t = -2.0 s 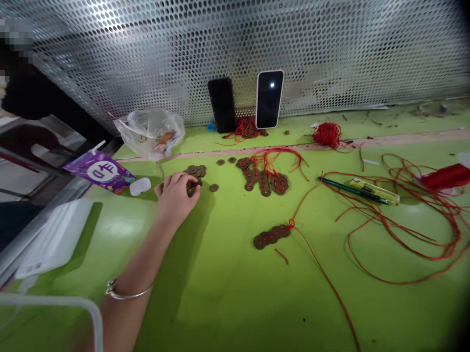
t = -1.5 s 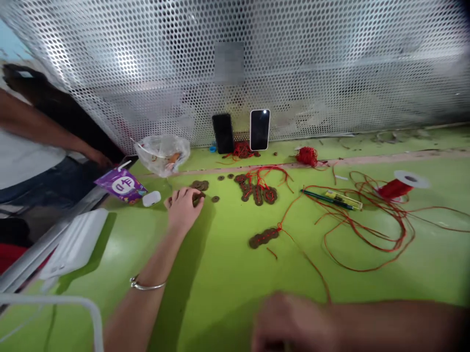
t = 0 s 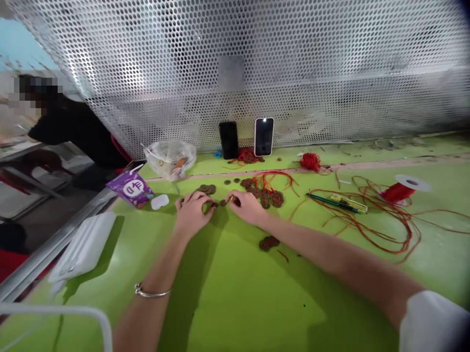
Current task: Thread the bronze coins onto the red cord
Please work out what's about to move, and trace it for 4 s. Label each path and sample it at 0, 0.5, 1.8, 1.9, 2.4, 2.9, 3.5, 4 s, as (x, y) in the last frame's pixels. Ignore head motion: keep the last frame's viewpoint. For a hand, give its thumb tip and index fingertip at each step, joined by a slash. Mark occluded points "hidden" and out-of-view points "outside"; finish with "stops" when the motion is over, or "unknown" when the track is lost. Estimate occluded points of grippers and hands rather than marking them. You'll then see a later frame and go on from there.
bronze coin: (214, 204) (213, 203) (222, 199) (222, 199) (225, 197) (223, 198) (230, 196) (231, 196)
left hand: (213, 206)/(214, 204) (212, 206)/(213, 206) (220, 199)/(218, 198) (221, 199)/(219, 198) (222, 203)/(224, 195) (221, 203)/(222, 197) (224, 203)/(227, 195) (218, 207)/(226, 203)
right hand: (232, 204)/(227, 204) (232, 203)/(228, 204) (228, 202)/(227, 202) (227, 202)/(226, 202) (230, 199)/(231, 201) (234, 196)/(231, 194) (232, 194)/(233, 191) (233, 193)/(233, 191)

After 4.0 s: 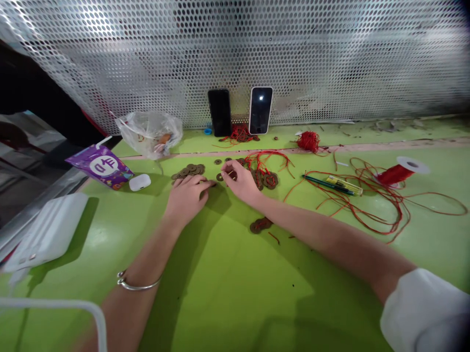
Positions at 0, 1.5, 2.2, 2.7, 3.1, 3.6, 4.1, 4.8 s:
left hand: (205, 189)/(215, 185) (206, 186)/(212, 182) (208, 186)/(212, 179) (211, 185)/(212, 178) (209, 186)/(209, 182) (209, 185)/(209, 182) (208, 186)/(209, 183) (218, 184)/(219, 179)
right hand: (222, 174)/(222, 171) (222, 176)/(221, 173) (222, 176)/(221, 173) (221, 177)/(219, 173) (228, 164)/(223, 155) (260, 136)/(260, 120) (259, 135)/(260, 120) (224, 179)/(226, 180)

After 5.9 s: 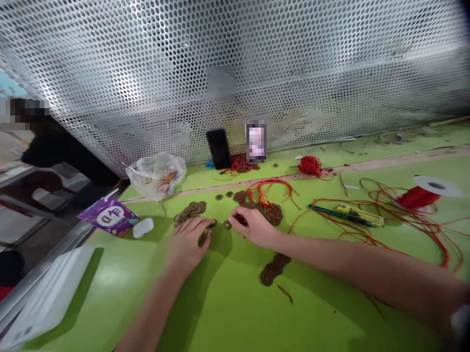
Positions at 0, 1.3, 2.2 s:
left hand: (208, 230)/(214, 223) (203, 231)/(211, 228) (219, 230)/(222, 232)

